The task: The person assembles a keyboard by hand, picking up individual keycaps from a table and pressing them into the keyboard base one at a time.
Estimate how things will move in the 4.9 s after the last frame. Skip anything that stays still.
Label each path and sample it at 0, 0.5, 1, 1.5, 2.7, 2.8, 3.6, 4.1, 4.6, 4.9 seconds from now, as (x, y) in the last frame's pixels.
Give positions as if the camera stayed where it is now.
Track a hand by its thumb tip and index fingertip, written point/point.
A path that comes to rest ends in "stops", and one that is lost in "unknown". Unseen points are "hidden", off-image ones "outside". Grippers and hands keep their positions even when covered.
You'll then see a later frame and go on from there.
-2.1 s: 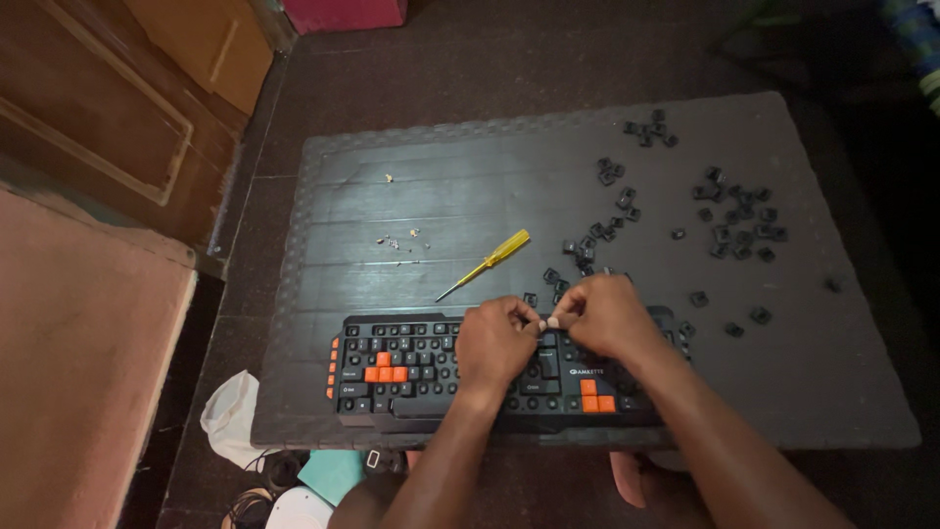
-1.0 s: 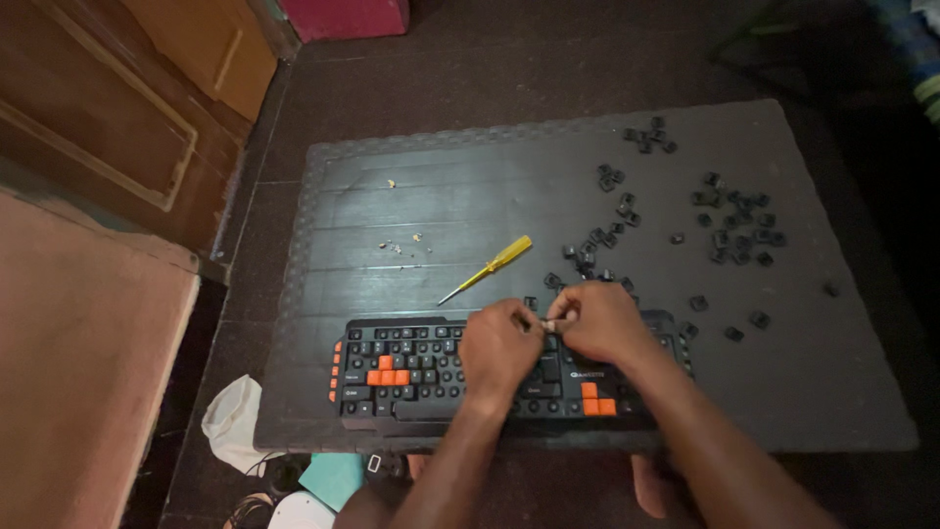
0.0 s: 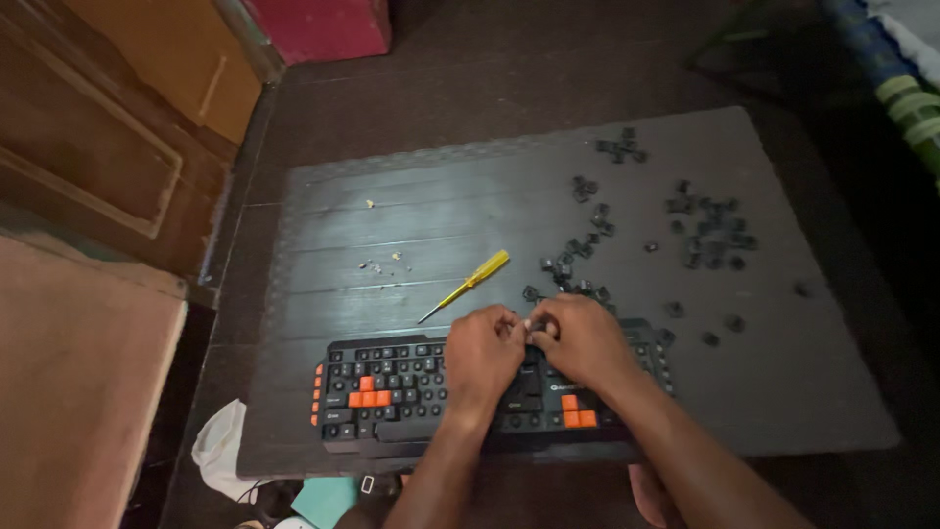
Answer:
black keycap: (734, 323) (719, 329) (705, 333) (644, 309) (420, 322) (416, 331) (420, 354) (422, 353) (420, 347) hidden
left hand: (524, 323)/(516, 326) (553, 320)/(547, 313) (558, 321)/(556, 310) (554, 321)/(549, 309) (389, 335)/(384, 325) (363, 338)/(352, 329) (419, 353)/(377, 326) (418, 353)/(380, 324) (400, 322)/(381, 310) (448, 301)/(441, 289)
right hand: (534, 338)/(534, 325) (690, 281)/(681, 272) (687, 334)/(700, 327) (646, 305)/(636, 308) (425, 323)/(427, 319) (421, 330)/(425, 321) (431, 344)/(432, 338) (431, 343)/(432, 336) (431, 331)/(436, 327) (481, 299)/(487, 292)

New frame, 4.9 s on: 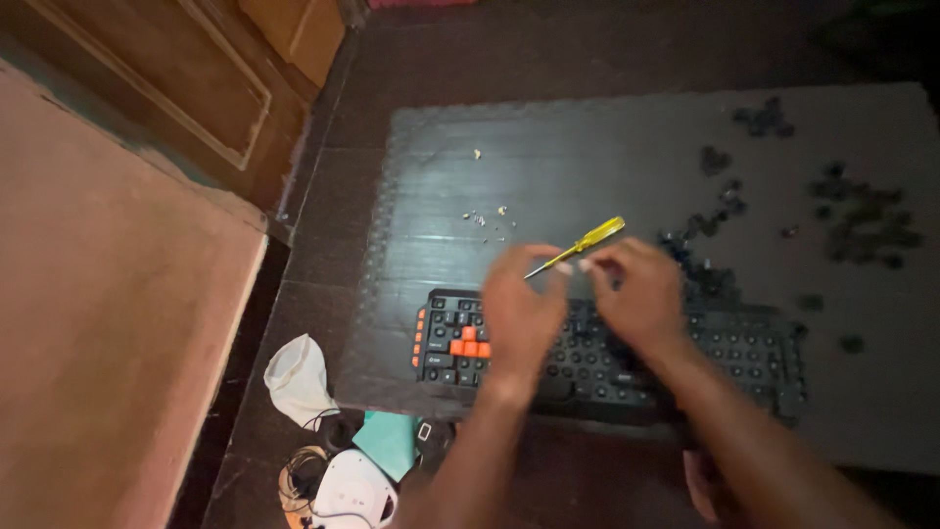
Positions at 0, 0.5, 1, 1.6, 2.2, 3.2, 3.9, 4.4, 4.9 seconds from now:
black keycap: hidden (896, 280) (868, 279) (660, 267) (640, 290) (662, 488) (664, 456) (725, 349) (664, 327)
left hand: (562, 266)/(554, 252) (759, 456)/(821, 454) (666, 314)/(685, 304) (653, 296)/(645, 280) (615, 297)/(614, 279) (651, 466)/(634, 446) (639, 481)/(618, 419) (633, 486)/(593, 411) (632, 426)/(612, 387)
right hand: (587, 270)/(594, 263) (880, 290)/(890, 265) (852, 276)/(858, 264) (668, 255)/(644, 262) (642, 277)/(623, 269) (656, 426)/(635, 399) (658, 423)/(640, 394) (711, 334)/(700, 311) (654, 308)/(654, 296)

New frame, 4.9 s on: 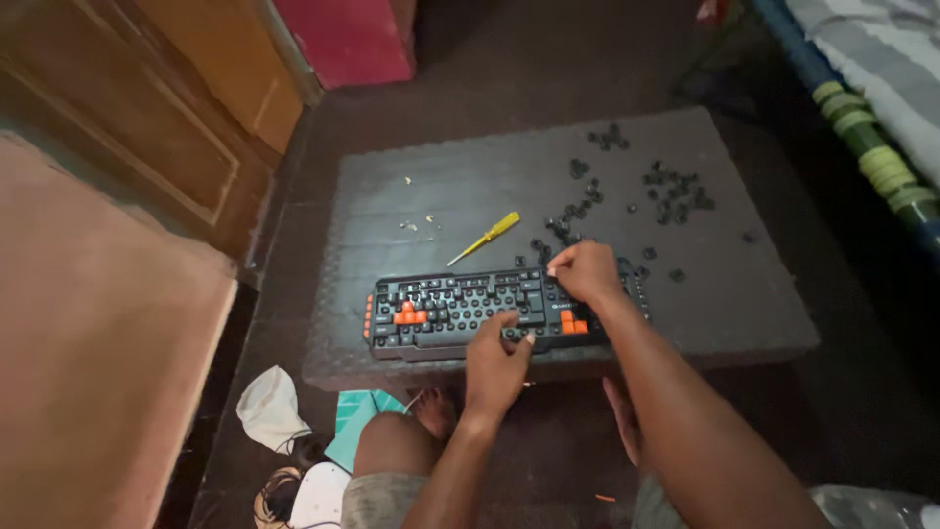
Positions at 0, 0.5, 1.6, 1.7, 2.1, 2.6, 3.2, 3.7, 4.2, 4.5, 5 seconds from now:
black keycap: (551, 275) (547, 279) (545, 281) (540, 280) stops
left hand: (531, 341)/(516, 318) (542, 350)/(521, 322) (535, 349)/(517, 326) (536, 347)/(516, 324) (533, 332)/(516, 304) (537, 308)/(530, 279) (527, 298)/(530, 282) stops
right hand: (550, 271)/(550, 263) (551, 275)/(546, 271) (549, 276)/(548, 273) (546, 276)/(547, 273) (543, 280)/(546, 278) (541, 283)/(549, 277) (539, 283)/(549, 281) (540, 290)/(552, 288) (544, 287)/(550, 285) stops

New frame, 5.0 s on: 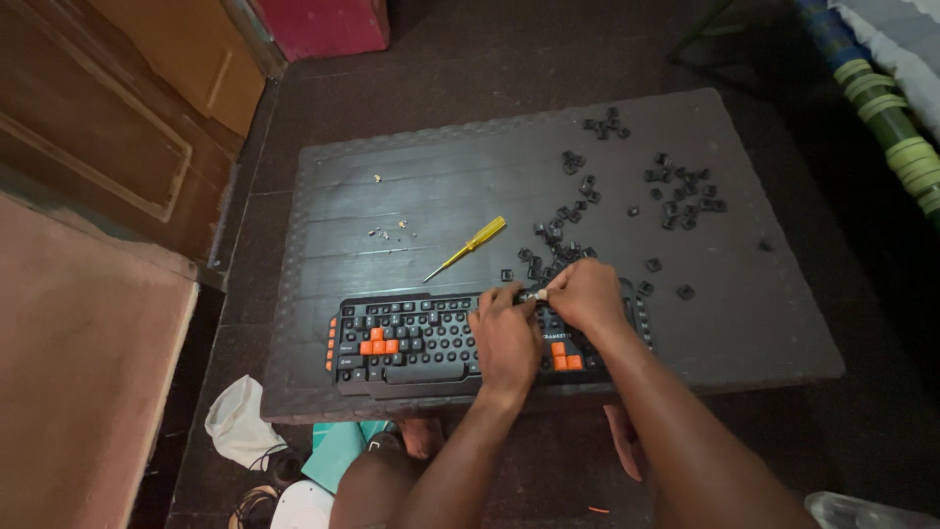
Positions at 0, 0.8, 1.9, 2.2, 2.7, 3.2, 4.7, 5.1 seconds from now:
left hand: (528, 316)/(533, 298) (524, 317)/(532, 296) (529, 306)/(532, 293) (527, 311)/(531, 296) (529, 316)/(533, 301) (530, 304)/(528, 291) (521, 304)/(511, 288) (522, 303)/(512, 287)

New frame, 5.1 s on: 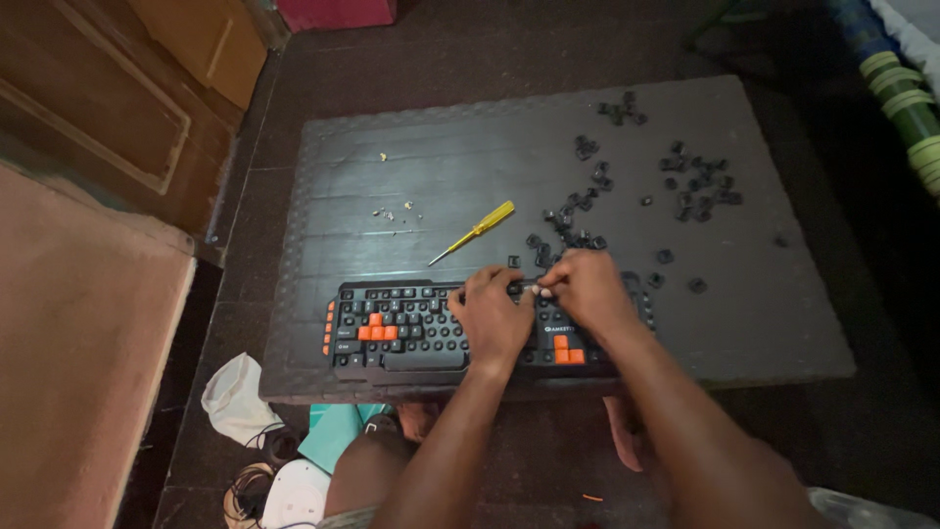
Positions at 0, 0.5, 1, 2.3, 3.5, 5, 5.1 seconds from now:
small black keycap: (646, 200) (646, 200) (646, 200) (646, 200) (636, 219) (555, 298) (554, 296)
black keycap: (513, 262) (513, 262) (513, 262) hidden (518, 260) (509, 238) (502, 240)
left hand: (530, 292)/(520, 276) (529, 291)/(520, 279) (535, 290)/(518, 279) (553, 304)/(546, 268) (526, 266)/(523, 238) (541, 304)/(536, 271) (539, 301)/(533, 271)
right hand: (549, 289)/(541, 276) (548, 292)/(541, 282) (544, 285)/(538, 273) (562, 262)/(557, 253) (634, 222)/(631, 209) (571, 304)/(557, 300) (568, 302)/(558, 295)

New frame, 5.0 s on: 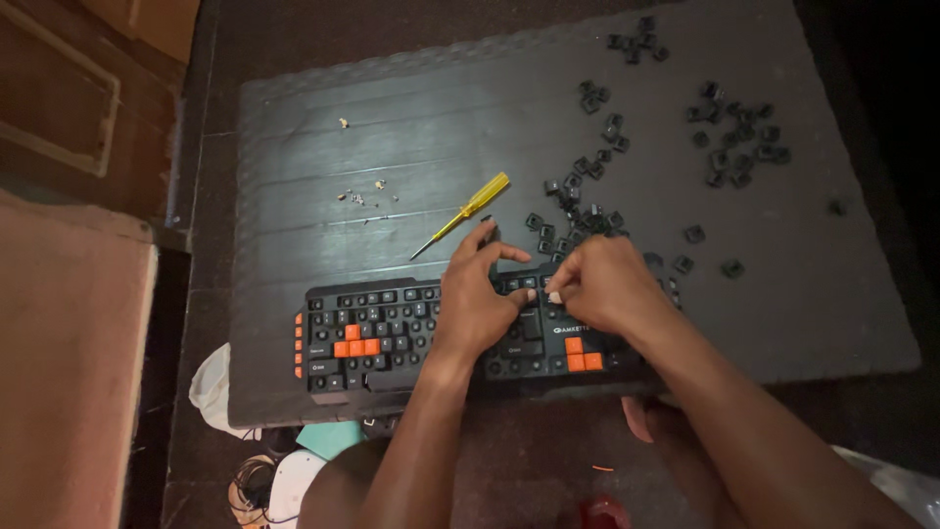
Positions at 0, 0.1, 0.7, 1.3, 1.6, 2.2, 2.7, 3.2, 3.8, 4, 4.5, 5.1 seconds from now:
black keycap: (837, 207) (837, 207) (837, 207) (837, 207) (837, 207) (837, 207) (828, 196) (722, 196) hidden hidden hidden hidden
black keycap: hidden hidden hidden hidden hidden hidden hidden hidden hidden hidden (600, 204) (508, 237)
left hand: (533, 295)/(524, 257) (531, 291)/(520, 258) (533, 283)/(528, 264) (549, 277)/(540, 267) (548, 279)/(540, 274) (554, 278)/(539, 266) (548, 262)/(549, 247) (535, 266)/(534, 253) (532, 265)/(531, 257) (529, 267)/(528, 261) (525, 268)/(524, 262) (504, 249)/(496, 234)
right hand: (567, 291)/(551, 285) (564, 288)/(552, 280) (567, 275)/(561, 266) (564, 273)/(560, 266) (567, 273)/(559, 268) (590, 229)/(584, 220) (806, 204)/(844, 156) (708, 205)/(711, 175) (653, 195)/(660, 174) (629, 200)/(638, 189) (601, 204)/(605, 185) (517, 227)/(505, 229)

